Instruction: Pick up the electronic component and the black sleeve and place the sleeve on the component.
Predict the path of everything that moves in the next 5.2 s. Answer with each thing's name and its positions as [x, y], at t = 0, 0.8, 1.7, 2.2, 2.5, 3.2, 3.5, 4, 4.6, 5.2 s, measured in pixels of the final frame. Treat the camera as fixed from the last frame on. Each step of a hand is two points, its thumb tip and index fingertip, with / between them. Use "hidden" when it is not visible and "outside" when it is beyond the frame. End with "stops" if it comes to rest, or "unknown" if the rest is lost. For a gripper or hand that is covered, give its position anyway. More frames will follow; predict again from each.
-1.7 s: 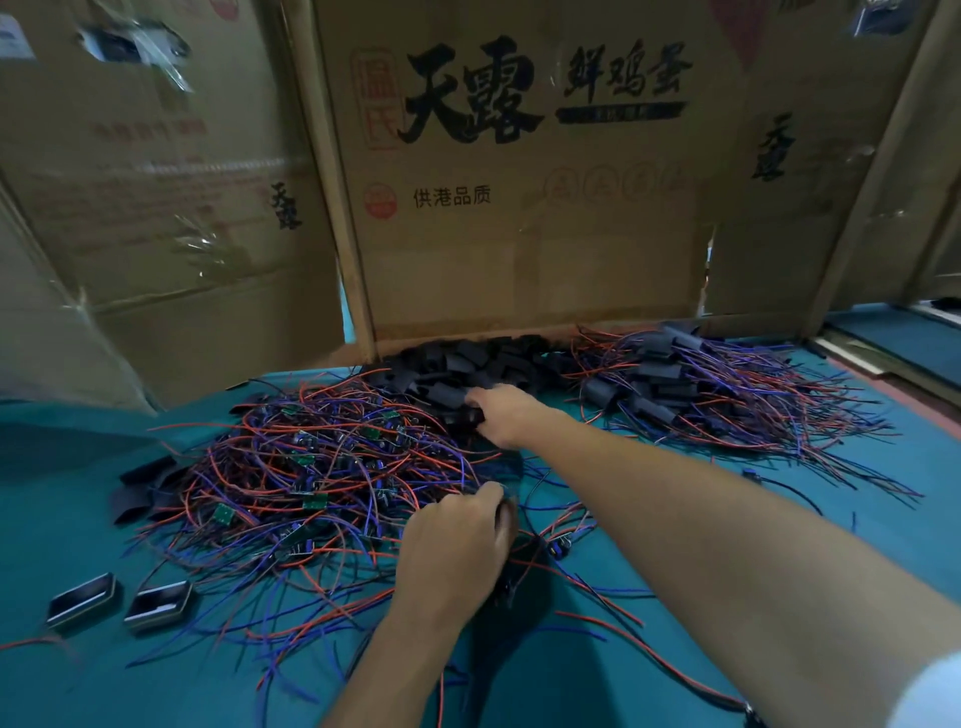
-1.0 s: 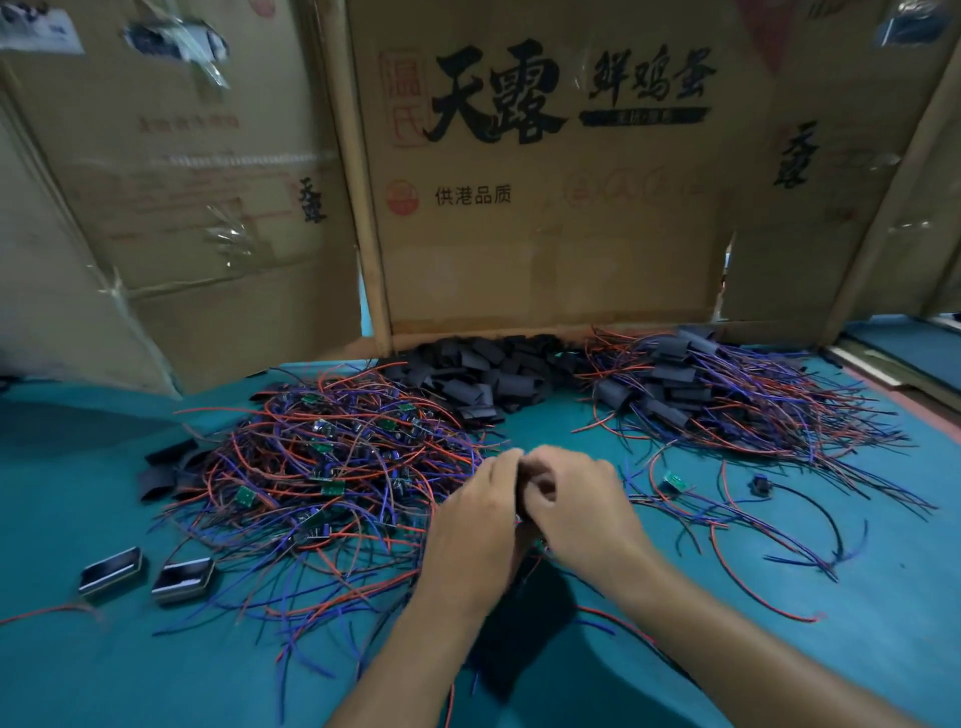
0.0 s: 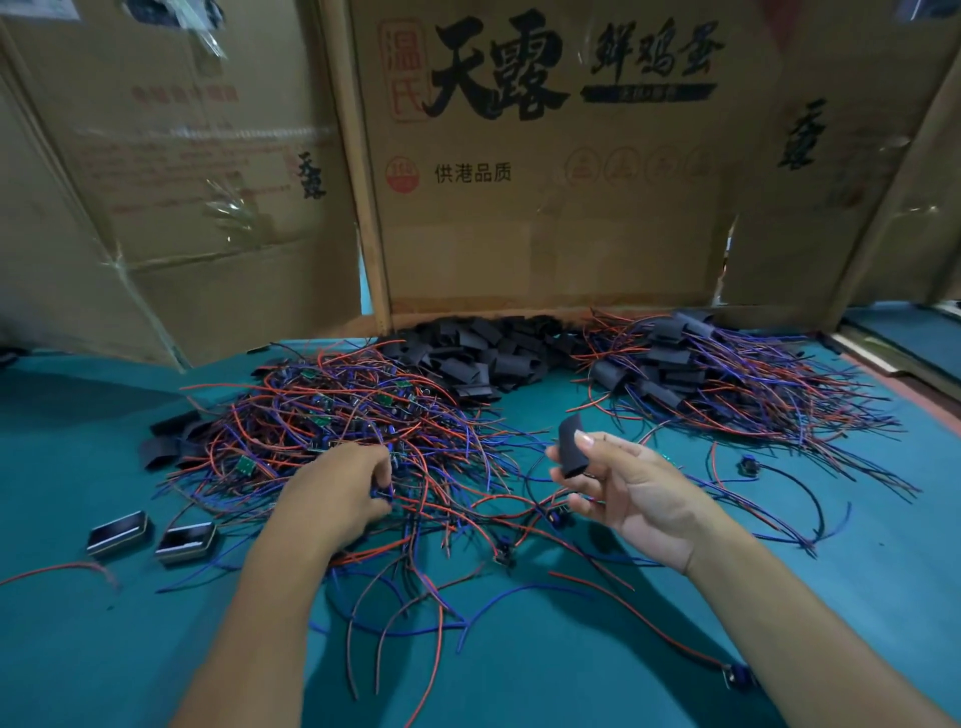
black sleeve: [572, 446] [589, 431] [572, 459] [532, 480] [515, 488] [514, 494] [518, 489] [525, 469] [551, 452] [550, 455]
small circuit board with wires: [381, 492] [391, 450] [392, 381] [398, 389] [399, 387] [393, 385] [389, 390] [416, 393] [523, 442] [525, 447]
left hand: [389, 498]/[384, 484] [430, 452]/[408, 461] [403, 384]/[401, 371] [383, 375]/[394, 367] [385, 375]/[407, 367] [379, 375]/[404, 367] [377, 378]/[399, 369] [435, 394]/[429, 382] [513, 432]/[503, 432] [523, 438]/[519, 448]
right hand: [575, 437]/[564, 434] [593, 423]/[579, 424] [563, 491]/[563, 451] [514, 514]/[531, 481] [509, 526]/[511, 485] [511, 527]/[508, 484] [513, 519]/[506, 479] [518, 500]/[519, 463] [539, 477]/[541, 435] [541, 476]/[537, 432]

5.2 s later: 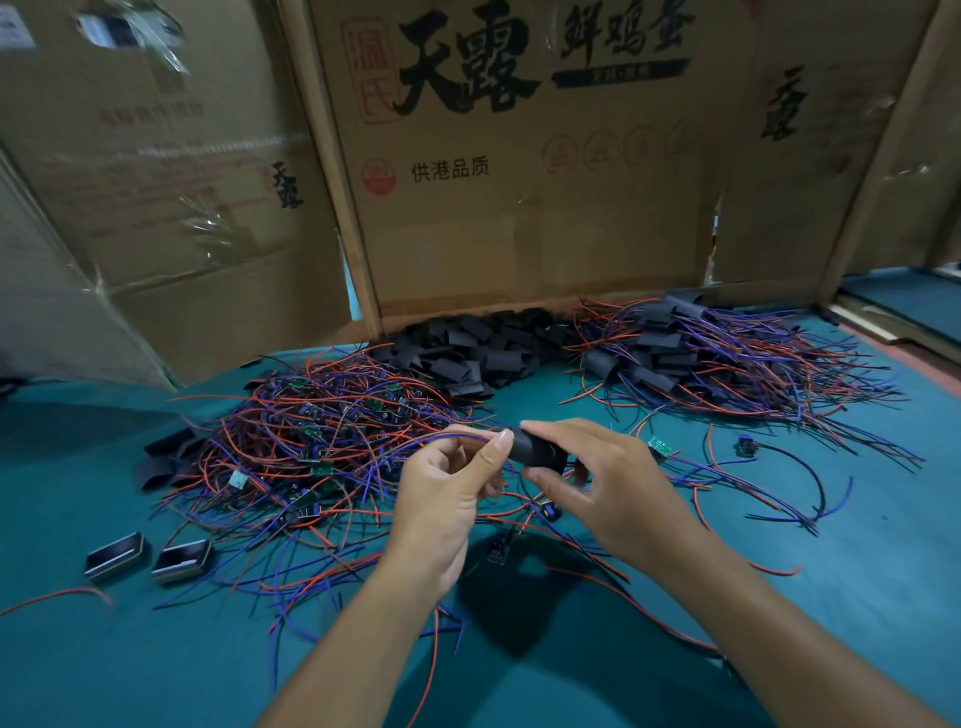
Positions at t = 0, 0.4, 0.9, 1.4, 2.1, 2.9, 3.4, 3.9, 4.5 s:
black sleeve: [538, 450] [542, 445] [581, 394] hidden hidden hidden hidden hidden hidden
small circuit board with wires: [510, 444] [519, 442] [558, 391] hidden hidden hidden hidden hidden hidden
black sleeve: hidden hidden hidden hidden [519, 385] [565, 461] [566, 461] [569, 458] [575, 452]
small circuit board with wires: hidden hidden hidden hidden hidden hidden hidden [400, 360] [445, 424]
left hand: [507, 435]/[504, 445] [509, 430]/[520, 454] [489, 426]/[488, 462] [484, 452]/[467, 482] [512, 469]/[477, 420] [404, 374]/[393, 377] [385, 390]/[383, 390] [401, 361]/[381, 370] [437, 411]/[463, 409]
right hand: [530, 472]/[523, 427] [535, 451]/[522, 433] [565, 403]/[564, 395] [558, 328]/[562, 319] [522, 395]/[540, 412] [561, 447]/[542, 454] [559, 444]/[540, 454] [562, 440]/[542, 452] [568, 440]/[549, 444]

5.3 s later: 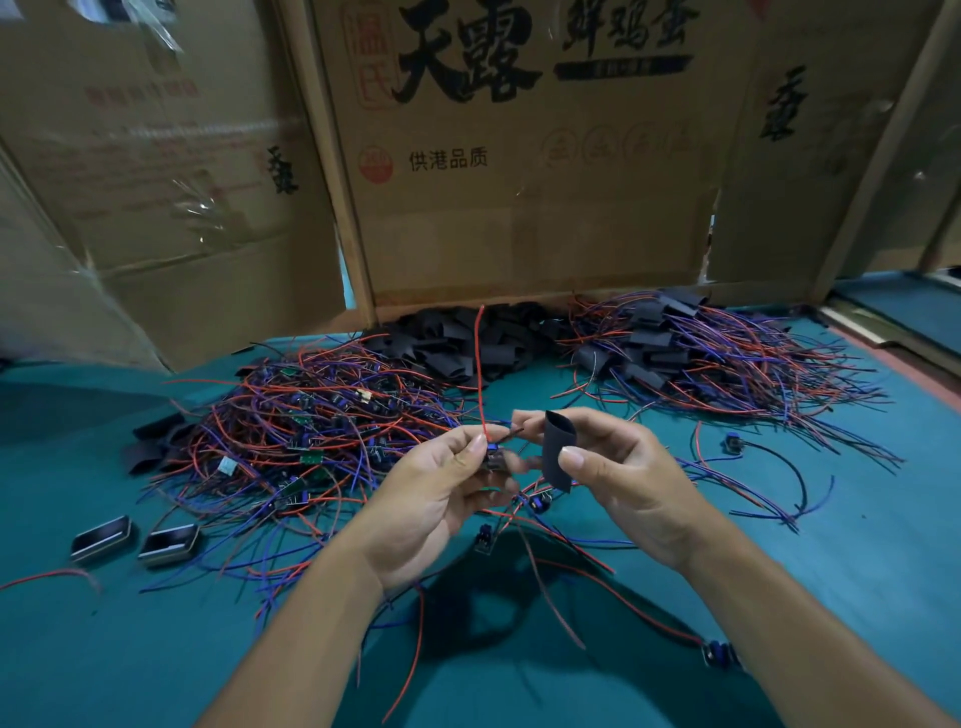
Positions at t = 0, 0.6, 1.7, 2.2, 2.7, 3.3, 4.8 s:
black sleeve: [559, 450] [550, 461] [599, 417] [556, 472] [602, 424] [581, 437] [560, 486]
small circuit board with wires: [494, 458] [515, 472] hidden hidden hidden hidden [484, 542]
left hand: [487, 439]/[511, 438] [527, 452]/[548, 503] [514, 436]/[529, 472] [528, 437]/[537, 486] [536, 459]/[537, 486] [533, 438]/[539, 476] [482, 567]/[469, 537]
right hand: [555, 441]/[527, 418] [541, 465]/[520, 436] [611, 397]/[561, 394] [550, 457]/[517, 438] [601, 414]/[566, 403] [586, 436]/[551, 410] [532, 509]/[534, 473]

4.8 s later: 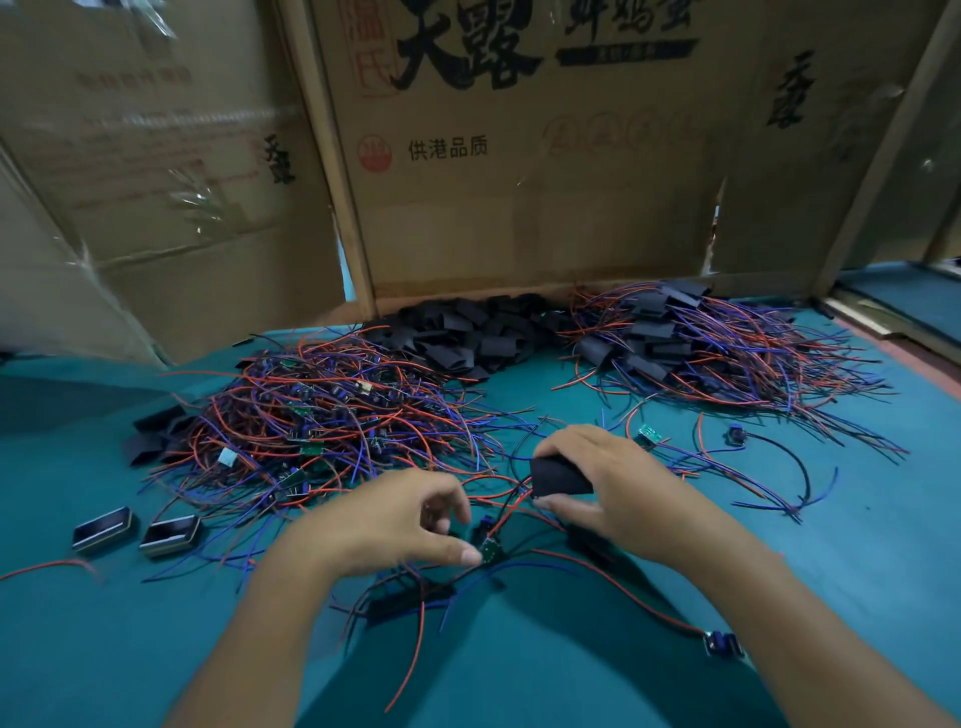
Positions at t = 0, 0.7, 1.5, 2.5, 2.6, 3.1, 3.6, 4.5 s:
black sleeve: [560, 477] [585, 460] [555, 466] [549, 465] [546, 471] [558, 444] hidden hidden
small circuit board with wires: [483, 533] [469, 498] [519, 462] [524, 463] [524, 467] [541, 441] hidden hidden
left hand: [482, 558]/[469, 528] [485, 507]/[467, 492] [521, 478]/[512, 466] [512, 479]/[528, 468] [506, 479]/[524, 469] [493, 460]/[520, 438] [431, 428]/[420, 457] [502, 443]/[475, 396]
right hand: [533, 500]/[534, 464] [558, 486]/[559, 451] [529, 497]/[531, 454] [529, 483]/[520, 449] [534, 485]/[518, 455] [542, 444]/[539, 442] [549, 312]/[556, 292] [492, 417]/[512, 438]

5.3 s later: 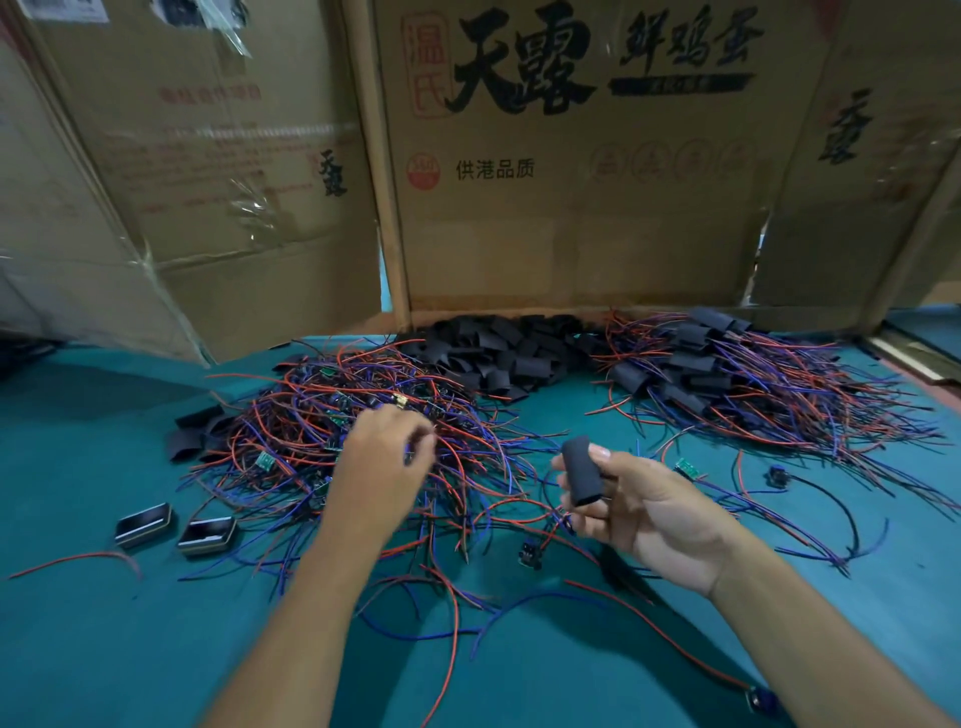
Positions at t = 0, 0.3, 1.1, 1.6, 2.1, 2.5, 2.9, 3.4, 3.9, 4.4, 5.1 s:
black sleeve: [583, 471] [586, 461] [629, 421] [644, 414] [587, 459] [593, 459] [600, 464] [584, 472] [583, 465] [612, 447] [638, 428]
small circuit board with wires: hidden hidden [393, 407] [427, 400] [483, 450] [525, 504] [531, 505] [538, 483] [545, 556] hidden hidden
left hand: [435, 435]/[434, 434] [423, 462]/[415, 430] [409, 382]/[405, 394] [407, 382]/[439, 380] [489, 419]/[522, 435] [553, 475]/[571, 492] [556, 490]/[556, 486] [556, 494]/[556, 488] [571, 497]/[567, 511] [552, 468]/[541, 509] [525, 484]/[516, 503]
right hand: [587, 454]/[549, 471] [597, 444]/[554, 457] [643, 408]/[600, 413] [662, 399]/[619, 401] [592, 451]/[568, 438] [597, 442]/[559, 438] [600, 448]/[568, 441] [587, 460]/[551, 446] [587, 457]/[552, 442] [617, 439]/[578, 425] [637, 449]/[618, 407]

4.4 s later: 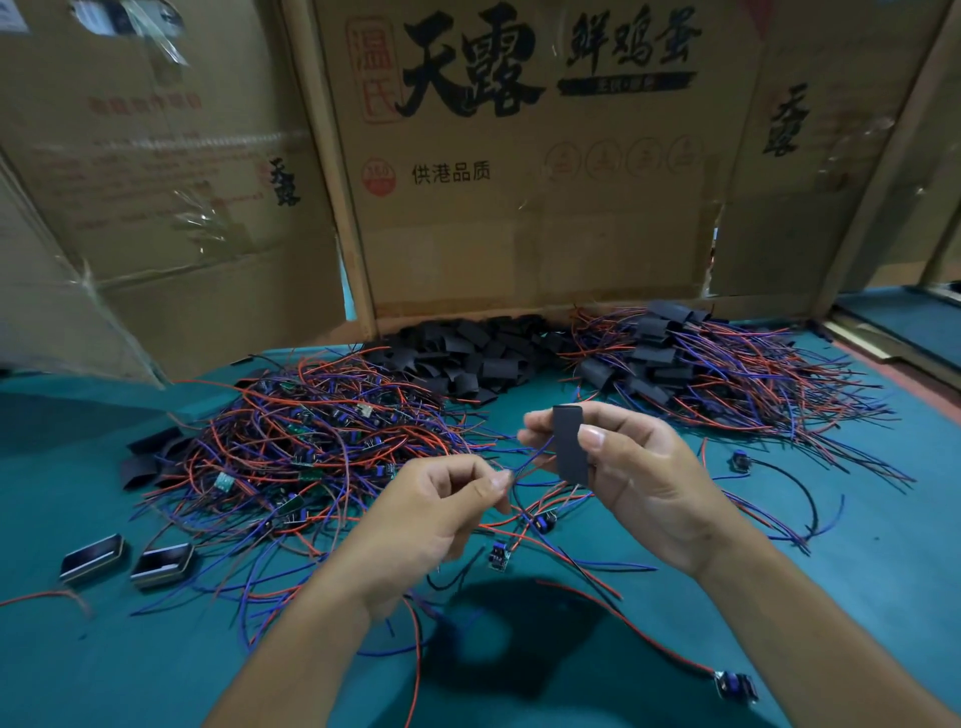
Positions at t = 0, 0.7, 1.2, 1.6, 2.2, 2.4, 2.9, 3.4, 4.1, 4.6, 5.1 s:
black sleeve: [571, 444] [597, 423] [586, 430] [579, 454] [575, 462] [566, 474] [529, 493] [559, 460] [542, 469] [542, 466] [548, 465]
small circuit board with wires: hidden hidden hidden hidden hidden hidden [482, 522] [520, 483] [506, 466] [510, 465] [529, 460]
left hand: [512, 469]/[502, 511] [484, 488]/[478, 507] [477, 485]/[474, 506] [467, 475]/[463, 498] [458, 468]/[456, 488] [472, 471]/[466, 491] [490, 458]/[494, 476] [528, 501]/[515, 483] [503, 480]/[500, 465] [486, 470]/[512, 463] [500, 471]/[525, 459]
right hand: [574, 436]/[537, 424] [597, 444]/[577, 403] [593, 458]/[563, 419] [590, 474]/[554, 438] [582, 487]/[547, 444] [567, 499]/[539, 452] [518, 517]/[505, 475] [546, 480]/[538, 440] [529, 491]/[518, 444] [530, 477]/[520, 449] [536, 476]/[532, 467]

